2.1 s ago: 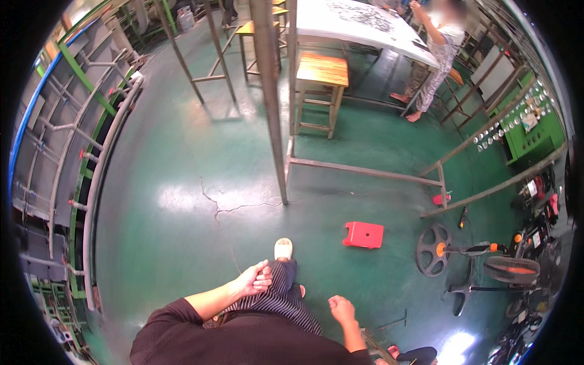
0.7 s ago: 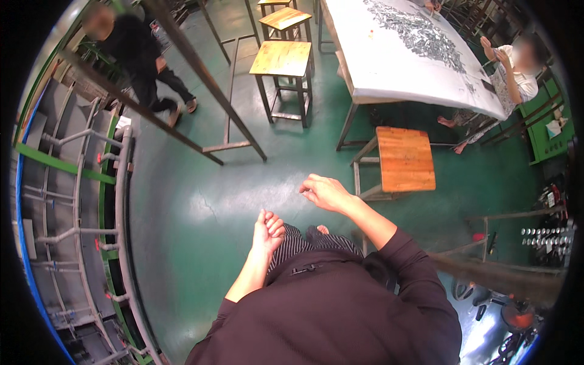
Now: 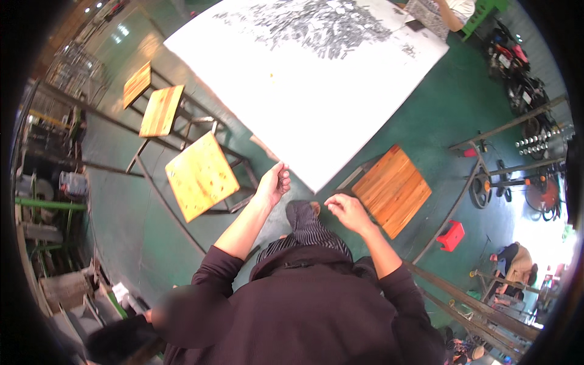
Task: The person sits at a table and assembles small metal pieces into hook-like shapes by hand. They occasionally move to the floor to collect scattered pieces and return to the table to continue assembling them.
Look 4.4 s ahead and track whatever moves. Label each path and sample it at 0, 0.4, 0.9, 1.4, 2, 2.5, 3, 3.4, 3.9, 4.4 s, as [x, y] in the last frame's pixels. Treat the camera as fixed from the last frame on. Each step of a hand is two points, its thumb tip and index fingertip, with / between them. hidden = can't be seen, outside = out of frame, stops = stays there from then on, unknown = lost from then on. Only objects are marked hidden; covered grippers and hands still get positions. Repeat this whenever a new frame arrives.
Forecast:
bunch of small wire hooks: [281, 182] [310, 102] [318, 90] [318, 90] [320, 90] [312, 90] [326, 96] stops
small orange object: [271, 75] [271, 75] [271, 75] [235, 82] hidden hidden hidden hidden hidden hidden
bent wire hook: hidden hidden hidden hidden hidden hidden [301, 82] [277, 66] [283, 76] [308, 102]
left hand: [280, 161]/[285, 168] [309, 93]/[305, 94] [253, 60]/[260, 56] [240, 91]/[240, 92] [206, 142]/[213, 140] [203, 131]/[207, 131] [232, 69]/[230, 73] [274, 62]/[280, 64] [281, 74]/[283, 77] [272, 74]/[276, 77]
right hand: [331, 207]/[329, 204] [327, 162]/[326, 160] [305, 104]/[305, 103] [314, 100]/[314, 100] [311, 96]/[312, 97] [314, 96]/[309, 92] [296, 85]/[300, 85] [277, 68]/[275, 70] [280, 79]/[284, 79] [303, 103]/[305, 104]

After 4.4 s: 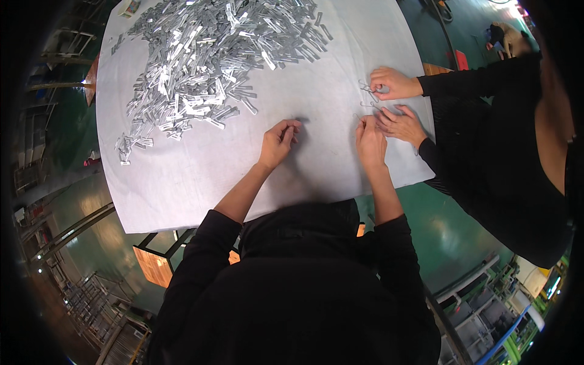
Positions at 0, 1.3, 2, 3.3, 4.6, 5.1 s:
left hand: [291, 128]/[299, 125] [293, 132]/[300, 131] [360, 109]/[362, 105] [314, 116]/[322, 108] [315, 116]/[321, 109] [350, 127]/[351, 119]
right hand: [360, 123]/[364, 122] [361, 125]/[360, 118] [388, 116]/[389, 112] [360, 127]/[360, 119] [379, 111]/[381, 109] [372, 123]/[373, 129]

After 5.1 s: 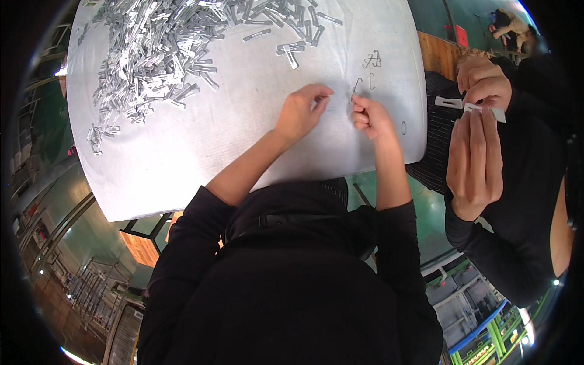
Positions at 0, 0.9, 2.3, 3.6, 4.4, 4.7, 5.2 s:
bent wire hook: [357, 87] [329, 102] [350, 80] [373, 81] [359, 90] [342, 113] [327, 152]
left hand: [326, 101]/[328, 92] [319, 98]/[319, 98] [291, 95]/[298, 93] [338, 88]/[339, 79] [339, 94]/[332, 94] [330, 110]/[315, 116] [316, 141]/[288, 154]
right hand: [354, 96]/[355, 102] [334, 109]/[334, 109] [355, 90]/[355, 87] [380, 84]/[378, 80] [365, 95]/[357, 108] [347, 125]/[347, 138] [333, 170]/[341, 178]

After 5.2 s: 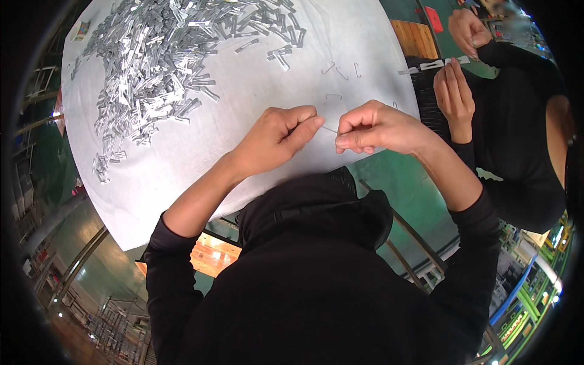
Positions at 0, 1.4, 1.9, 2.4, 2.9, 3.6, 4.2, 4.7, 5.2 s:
bent wire hook: [329, 130] [323, 137] [323, 121] [319, 115] [314, 107] hidden hidden [361, 90] [361, 92]
left hand: [318, 121]/[295, 138] [315, 128]/[292, 150] [300, 104]/[299, 124] [303, 111]/[304, 110] [291, 97]/[301, 104] [308, 135]/[310, 126] [310, 112]/[309, 110] [278, 120]/[286, 105] [281, 126]/[291, 111]
right hand: [338, 143]/[347, 151] [330, 147]/[341, 149] [330, 135]/[332, 145] [339, 140]/[329, 121] [323, 115]/[321, 116] [320, 122]/[312, 128] [339, 115]/[338, 111] [363, 102]/[363, 92] [362, 105]/[364, 98]

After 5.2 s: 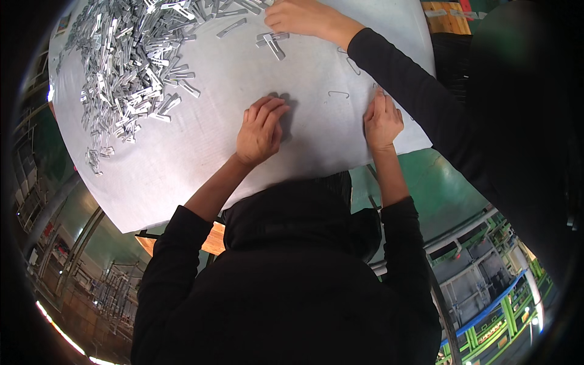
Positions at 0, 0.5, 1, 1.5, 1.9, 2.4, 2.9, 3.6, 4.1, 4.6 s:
bent wire hook: [376, 86] [359, 99] [327, 124] [373, 82] [379, 75] [380, 73] hidden hidden hidden hidden
bent wire hook: [348, 53] [348, 53] [348, 53] [348, 53] [348, 53] [348, 53] [348, 53] [341, 51] [324, 87] [352, 76]
left hand: [274, 122]/[286, 106] [291, 111]/[295, 107] [311, 127]/[311, 129] [303, 105]/[305, 99] [270, 107]/[283, 95] [277, 114]/[288, 101] [271, 112]/[285, 100] [283, 94]/[290, 87] [318, 90]/[324, 103] [299, 92]/[308, 96]
right hand: [375, 102]/[378, 94] [364, 107]/[359, 99] [341, 117]/[336, 106] [368, 85]/[367, 86] [379, 84]/[382, 75] [380, 87]/[381, 74] [368, 85]/[370, 82] [343, 56]/[348, 53] [345, 83]/[347, 74] [365, 79]/[363, 79]

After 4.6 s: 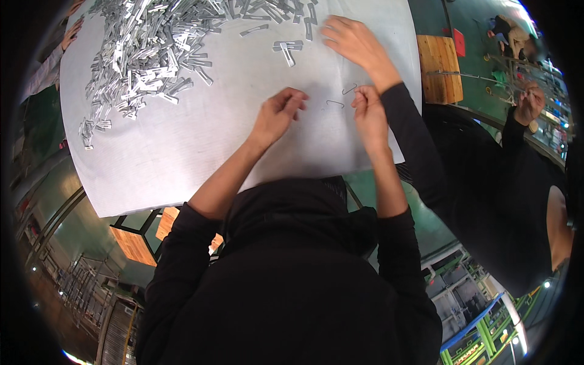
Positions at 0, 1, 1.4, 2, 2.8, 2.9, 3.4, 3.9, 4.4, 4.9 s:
left hand: [304, 96]/[310, 101] [286, 109]/[291, 108] [286, 108]/[291, 107] [282, 115]/[286, 114] [348, 188]/[349, 183] [351, 193]/[351, 188] [333, 171]/[328, 170] [381, 165]/[375, 164] [410, 160]/[405, 159] [490, 150]/[488, 148]
right hand: [360, 94]/[358, 95] [374, 106]/[374, 97] [370, 99]/[373, 92] [384, 181]/[383, 176] [420, 208]/[419, 204] [417, 208]/[415, 205] [377, 230]/[374, 231] [391, 233]/[389, 231] [453, 213]/[452, 210] [447, 219]/[444, 220]

